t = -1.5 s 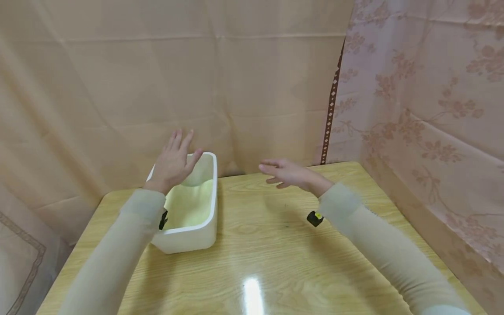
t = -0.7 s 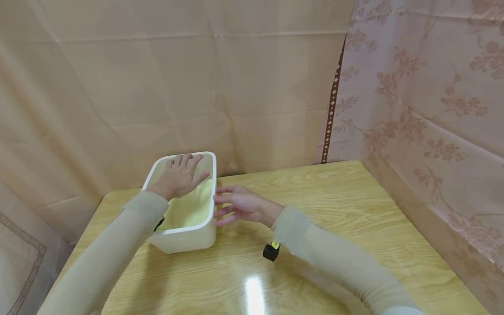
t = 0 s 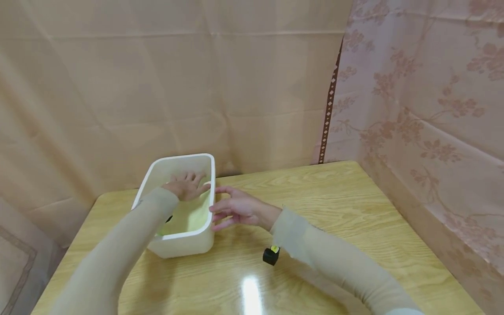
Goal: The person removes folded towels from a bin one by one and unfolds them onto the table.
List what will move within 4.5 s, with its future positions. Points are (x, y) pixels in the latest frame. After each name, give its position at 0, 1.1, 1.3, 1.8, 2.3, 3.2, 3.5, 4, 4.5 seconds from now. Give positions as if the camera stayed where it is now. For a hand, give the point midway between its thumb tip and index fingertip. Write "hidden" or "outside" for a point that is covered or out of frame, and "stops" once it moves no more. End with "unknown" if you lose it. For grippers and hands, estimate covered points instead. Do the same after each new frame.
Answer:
pale yellow towel: (187, 214) (191, 222) (191, 222) (191, 222) (189, 215) (186, 199) (186, 199) (179, 186) (172, 174)
left hand: (210, 179) (208, 195) (209, 195) (207, 191) (207, 185) (199, 166) (199, 166) (196, 153) (187, 136)

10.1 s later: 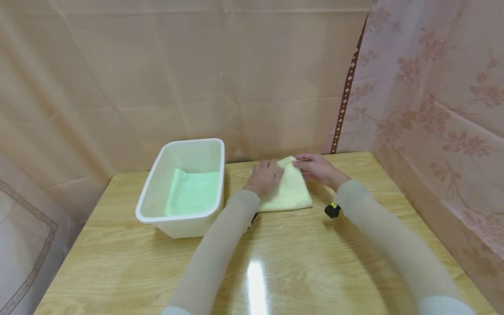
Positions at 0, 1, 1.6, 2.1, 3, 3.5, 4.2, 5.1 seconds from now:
pale yellow towel: (283, 187) (288, 193) (287, 196) (288, 206) (291, 217) stops
left hand: (280, 165) (292, 178) (302, 214) (305, 237) (304, 245) (294, 254) (287, 249) (285, 250)
right hand: (293, 162) (308, 174) (313, 204) (316, 219) (314, 211) (303, 197) (302, 195) (280, 179)

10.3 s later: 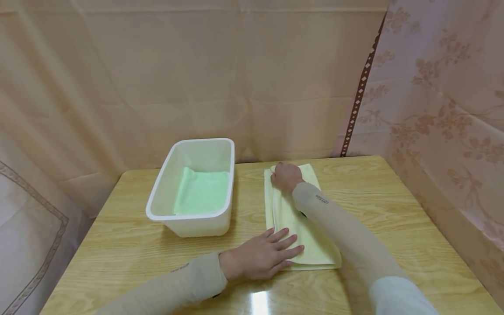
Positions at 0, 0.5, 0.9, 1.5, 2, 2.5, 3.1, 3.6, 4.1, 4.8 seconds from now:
pale yellow towel: (298, 215) (298, 215) (299, 216) (300, 214) (302, 211) (309, 206) (317, 206) (322, 208) (324, 210) (328, 213)
right hand: (278, 175) (275, 168) (279, 165) (285, 157) (311, 148) (336, 144) (356, 144) (360, 151) (360, 154) (361, 173)

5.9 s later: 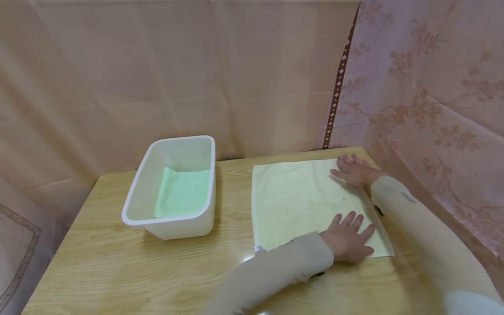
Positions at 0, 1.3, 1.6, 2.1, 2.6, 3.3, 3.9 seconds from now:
pale yellow towel: (314, 207) (314, 207) (318, 207) (325, 206) (333, 203) (336, 198) (336, 197)
left hand: (376, 236) (289, 203) unknown
right hand: (336, 165) (321, 193) unknown

